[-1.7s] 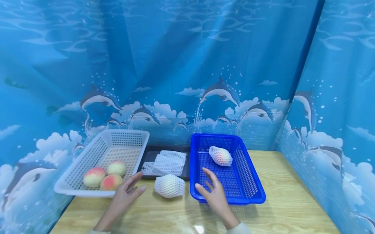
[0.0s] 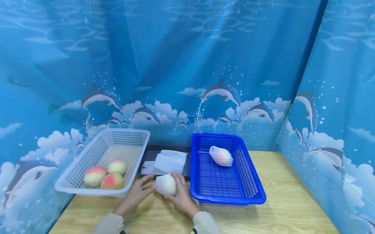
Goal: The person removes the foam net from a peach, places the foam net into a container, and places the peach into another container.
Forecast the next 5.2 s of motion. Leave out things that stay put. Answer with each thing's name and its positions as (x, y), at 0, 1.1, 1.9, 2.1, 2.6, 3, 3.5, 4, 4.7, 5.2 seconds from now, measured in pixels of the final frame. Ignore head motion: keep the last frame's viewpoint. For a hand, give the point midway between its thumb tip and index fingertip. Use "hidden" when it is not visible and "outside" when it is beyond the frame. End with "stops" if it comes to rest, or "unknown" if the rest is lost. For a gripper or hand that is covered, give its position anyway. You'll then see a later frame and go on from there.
pale peach with pink blush: (167, 185) (166, 182) (165, 176) (167, 176) (175, 173) (176, 173) (174, 174) (169, 175) (166, 178) (165, 178)
white foam net sleeve: (166, 185) (165, 182) (163, 176) (166, 175) (174, 173) (176, 173) (175, 174) (172, 175) stops
left hand: (155, 180) (154, 176) (150, 169) (152, 171) (158, 174) (161, 173) (161, 174) (160, 175) (160, 179) (159, 179)
right hand: (168, 185) (165, 182) (165, 177) (167, 176) (174, 173) (177, 172) (178, 171) (178, 173) stops

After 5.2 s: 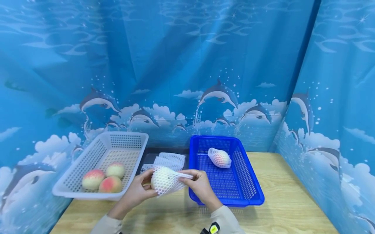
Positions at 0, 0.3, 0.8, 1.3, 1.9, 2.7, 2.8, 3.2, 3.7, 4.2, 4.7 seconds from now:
pale peach with pink blush: (163, 180) (162, 181) (158, 181) (149, 181) (136, 178) (119, 172) (117, 171) (108, 161) (104, 150) (116, 142) (124, 144)
white foam net sleeve: (169, 180) (170, 180) (173, 181) (178, 174) (182, 158) (175, 146) (175, 146) (170, 148) (170, 154) (168, 159) (168, 161)
left hand: (158, 181) (156, 181) (156, 180) (148, 179) (134, 176) (118, 169) (116, 168) (105, 158) (101, 147) (114, 139) (123, 142)
right hand: (178, 176) (179, 176) (183, 176) (188, 171) (191, 158) (184, 148) (182, 147) (177, 149) (176, 156) (173, 164) (171, 169)

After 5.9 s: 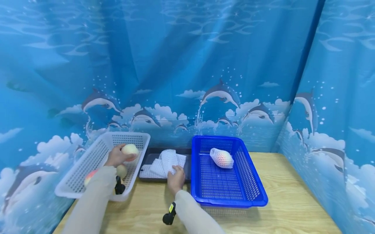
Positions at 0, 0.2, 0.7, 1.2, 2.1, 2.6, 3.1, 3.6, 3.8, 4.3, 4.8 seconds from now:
pale peach with pink blush: (129, 151) (131, 152) (131, 158) (130, 163) stops
left hand: (129, 150) (129, 151) (131, 158) (130, 162) (129, 155) (127, 153) (130, 154) (134, 156) (135, 158) (139, 162) (143, 166)
right hand: (170, 170) (170, 169) (170, 170) (170, 170) (168, 162) (169, 154) (176, 149) (191, 145) (197, 144) (210, 144) (222, 149)

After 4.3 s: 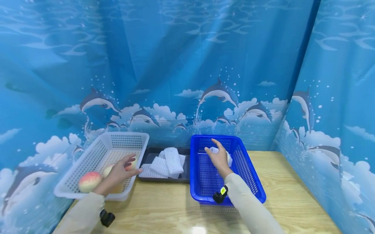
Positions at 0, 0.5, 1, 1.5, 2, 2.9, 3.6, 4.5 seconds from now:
peach wrapped in foam net: (223, 157) (223, 157) (220, 157) (218, 159) (217, 159) (218, 160) (214, 154) (198, 153)
left hand: (138, 162) (142, 166) (148, 169) (151, 173) stops
right hand: (209, 143) (221, 148) (225, 155) (222, 158) (218, 160) (221, 161) (216, 154) (198, 152)

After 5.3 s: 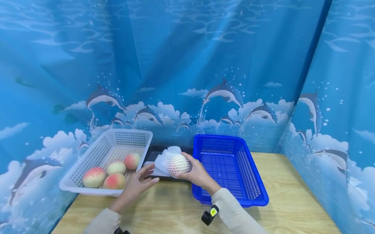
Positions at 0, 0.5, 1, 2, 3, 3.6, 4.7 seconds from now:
peach wrapped in foam net: (178, 166) (168, 177) (166, 185) (168, 187) stops
left hand: (155, 171) (155, 174) (156, 181) (158, 183) (156, 181) (156, 177) (138, 172)
right hand: (177, 163) (169, 177) (166, 184) (168, 186) (170, 185) (169, 181) (198, 167)

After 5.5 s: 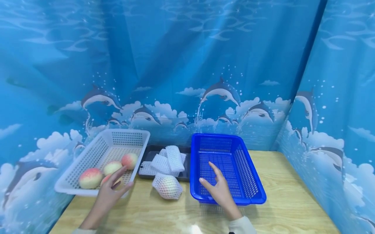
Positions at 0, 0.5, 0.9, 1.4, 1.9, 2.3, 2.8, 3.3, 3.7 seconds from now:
left hand: (129, 174) (129, 173) (136, 171) (145, 173) (153, 175) (156, 178) (158, 180) stops
right hand: (205, 170) (204, 170) (197, 170) (182, 172) (167, 182) stops

